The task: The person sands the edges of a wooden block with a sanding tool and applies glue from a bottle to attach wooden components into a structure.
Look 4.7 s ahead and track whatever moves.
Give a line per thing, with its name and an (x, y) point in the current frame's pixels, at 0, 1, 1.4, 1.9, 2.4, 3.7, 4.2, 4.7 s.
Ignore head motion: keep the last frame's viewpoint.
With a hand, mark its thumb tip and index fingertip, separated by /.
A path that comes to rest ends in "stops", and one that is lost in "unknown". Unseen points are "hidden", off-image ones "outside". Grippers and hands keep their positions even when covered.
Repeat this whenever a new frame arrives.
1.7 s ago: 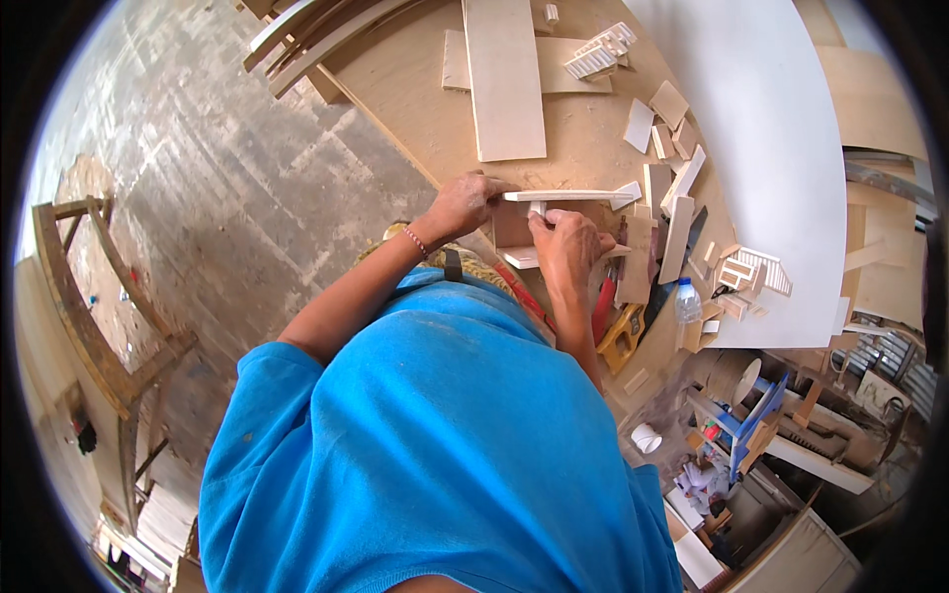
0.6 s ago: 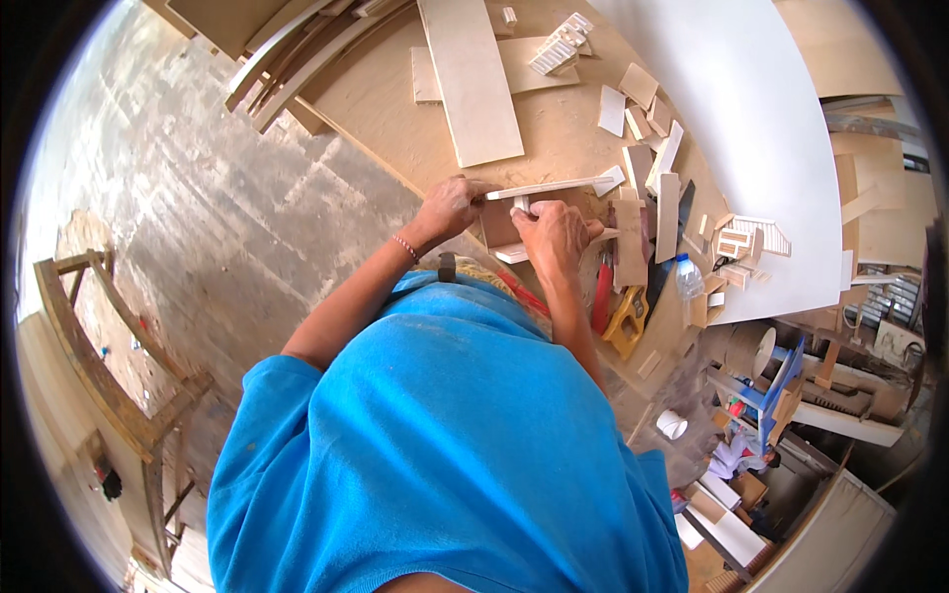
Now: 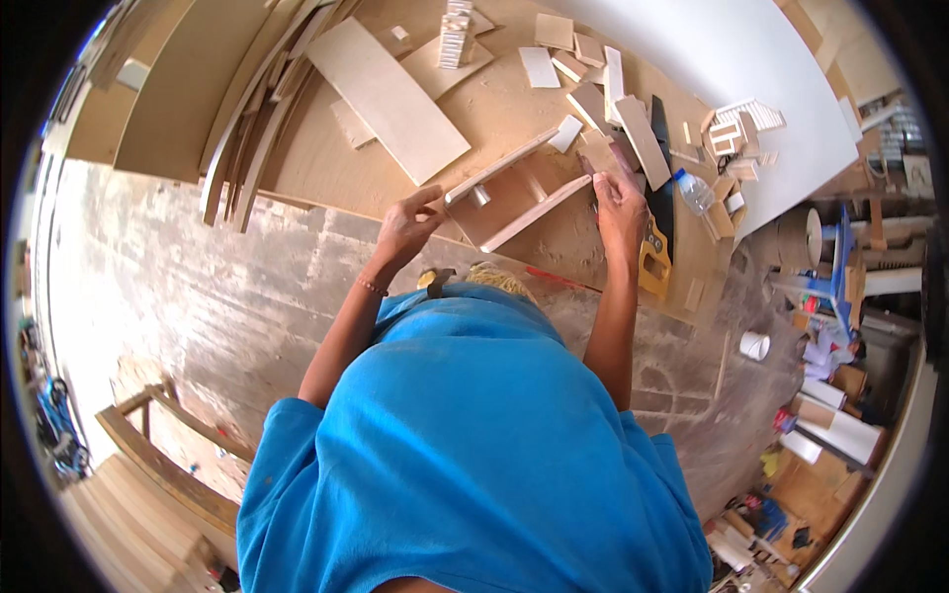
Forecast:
sanding block with maroon sandpaper: (602, 154) (602, 154) (602, 154) (602, 154) (602, 154) (628, 188) (713, 249) (734, 238)
left hand: (439, 216)/(440, 191) (449, 237)/(453, 227) (447, 249)/(442, 245) (497, 299)/(495, 307) (522, 355)/(526, 368) (673, 299)/(683, 291) (679, 300)/(682, 295) (691, 291)/(692, 283)
right hand: (599, 175)/(604, 177) (603, 158)/(563, 170) (600, 171)/(591, 164) (602, 214)/(604, 200) (602, 288)/(599, 281) (651, 212)/(645, 179) (743, 243)/(692, 223) (766, 236)/(722, 209)

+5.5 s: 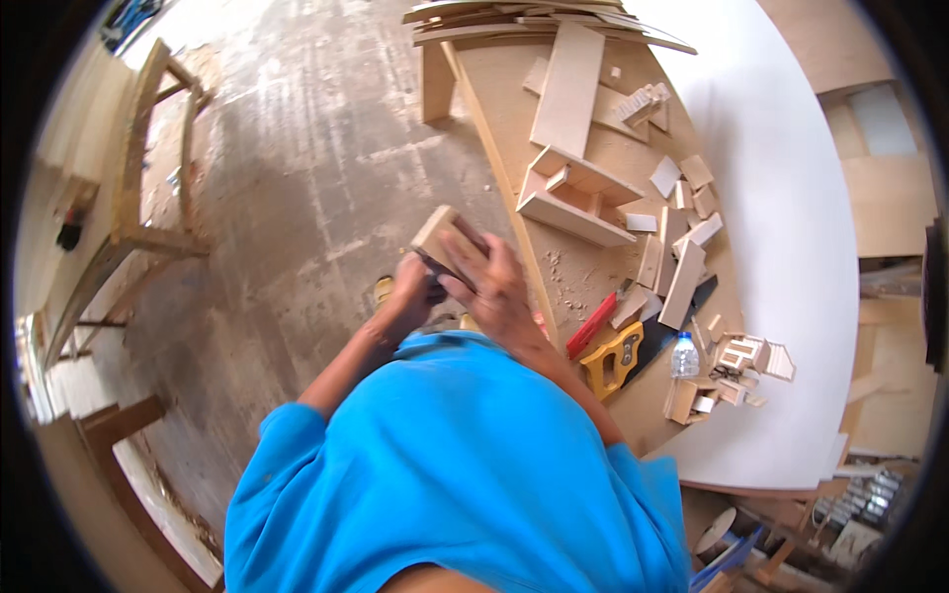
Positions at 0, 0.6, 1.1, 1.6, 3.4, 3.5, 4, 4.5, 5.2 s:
sanding block with maroon sandpaper: (457, 249) (352, 171) (339, 195) (372, 158) (346, 158) (325, 180) (227, 210) (241, 192) (232, 201)
small flat wooden block: hidden (320, 195) (332, 185) (342, 176) (317, 140) (294, 158) hidden hidden hidden
left hand: (440, 249)/(450, 250) (314, 179)/(320, 197) (324, 161)/(327, 174) (339, 161)/(350, 168) (325, 132)/(313, 144) (304, 153)/(291, 158) (214, 212)/(224, 215) (224, 190)/(226, 196) (216, 201)/(220, 205)
right hand: (443, 285)/(446, 238) (312, 193)/(317, 156) (305, 204)/(311, 167) (348, 164)/(360, 138) (299, 128)/(327, 128) (282, 146)/(307, 148) (194, 194)/(208, 199) (204, 171)/(220, 172) (195, 185)/(209, 188)

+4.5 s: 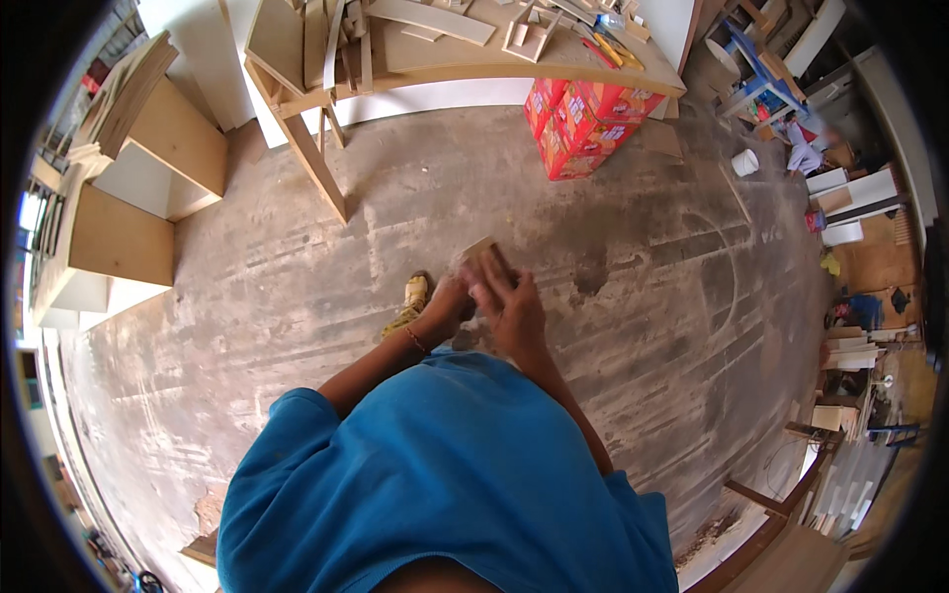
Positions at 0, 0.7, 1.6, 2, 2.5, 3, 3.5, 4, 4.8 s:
sanding block with maroon sandpaper: (489, 270) (504, 276) (537, 260) (552, 269) (547, 283) (571, 280) (575, 198) (509, 122) (477, 97)
small flat wooden block: hidden hidden (500, 282) (510, 285) (519, 263) (528, 241) (537, 220) (484, 159) hidden
left hand: (487, 289)/(492, 289) (511, 280)/(510, 287) (501, 291)/(512, 282) (512, 271)/(515, 289) (529, 279)/(529, 292) (539, 307)/(549, 294) (528, 210)/(536, 223) (488, 141)/(496, 160) (468, 119)/(475, 134)
right hand: (476, 292)/(487, 258) (496, 299)/(510, 266) (517, 278)/(531, 251) (531, 282)/(549, 258) (534, 299)/(554, 270) (552, 291)/(569, 266) (546, 207)/(564, 185) (490, 138)/(505, 115) (467, 113)/(482, 91)

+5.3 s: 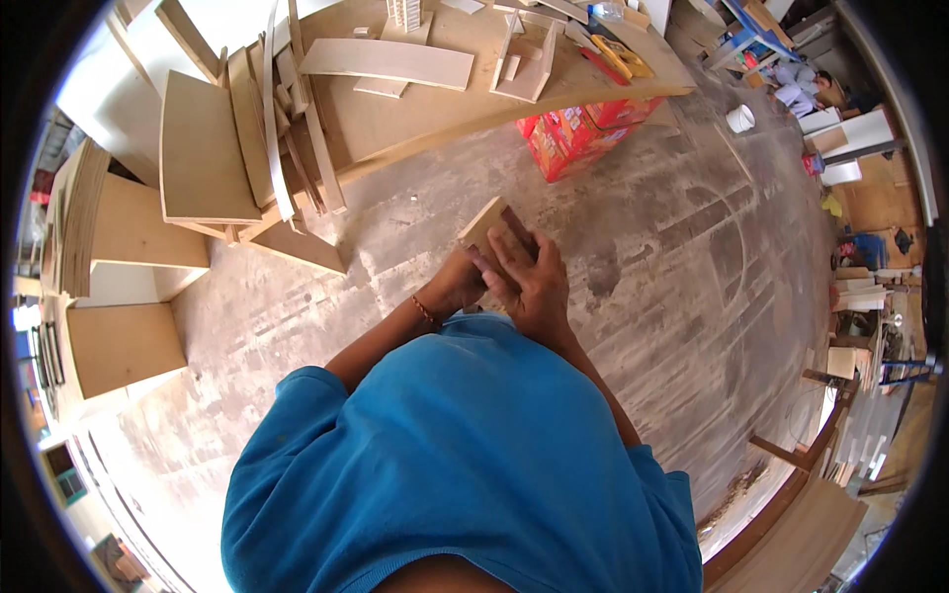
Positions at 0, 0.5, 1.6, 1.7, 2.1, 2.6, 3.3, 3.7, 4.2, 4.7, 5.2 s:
sanding block with maroon sandpaper: (498, 237) (560, 148) (454, 212) (469, 199) (511, 189) (502, 181) (461, 188) (491, 183) (601, 191) (713, 207) (723, 222)
small flat wooden block: hidden (541, 198) (441, 228) (445, 222) (477, 212) (471, 204) hidden hidden (567, 205) (682, 208) (690, 214)
left hand: (493, 218)/(507, 231) (539, 183)/(547, 201) (451, 227)/(459, 228) (451, 226)/(455, 224) (468, 205)/(487, 211) (472, 208)/(458, 183) (462, 215)/(468, 227) (481, 211)/(486, 222) (576, 208)/(581, 212) (684, 207)/(689, 221) (711, 222)/(711, 226)
right hand: (491, 264)/(498, 225) (547, 177)/(549, 143) (451, 207)/(440, 182) (470, 189)/(455, 172) (527, 162)/(495, 172) (518, 152)/(484, 169) (465, 224)/(455, 190) (493, 209)/(491, 175) (586, 207)/(597, 184) (701, 218)/(710, 201) (720, 229)/(726, 213)

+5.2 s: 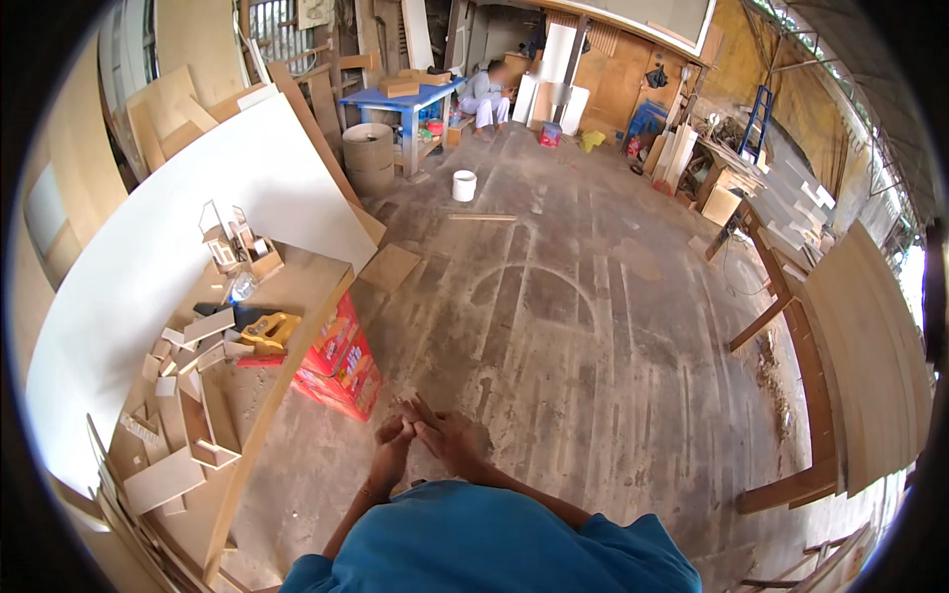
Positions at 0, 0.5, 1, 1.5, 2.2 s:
sanding block with maroon sandpaper: (420, 414) (419, 407) (416, 393) (395, 407) (419, 403)
small flat wooden block: (386, 443) (398, 436) (412, 416) (387, 421) (405, 414)
left hand: (412, 425)/(422, 419) (416, 429)/(420, 411) (420, 431)/(415, 406) (395, 423)/(399, 400) (405, 421)/(407, 404)
right hand: (422, 424)/(415, 402) (420, 417)/(406, 395) (415, 403)/(406, 385) (403, 414)/(392, 393) (412, 409)/(406, 390)

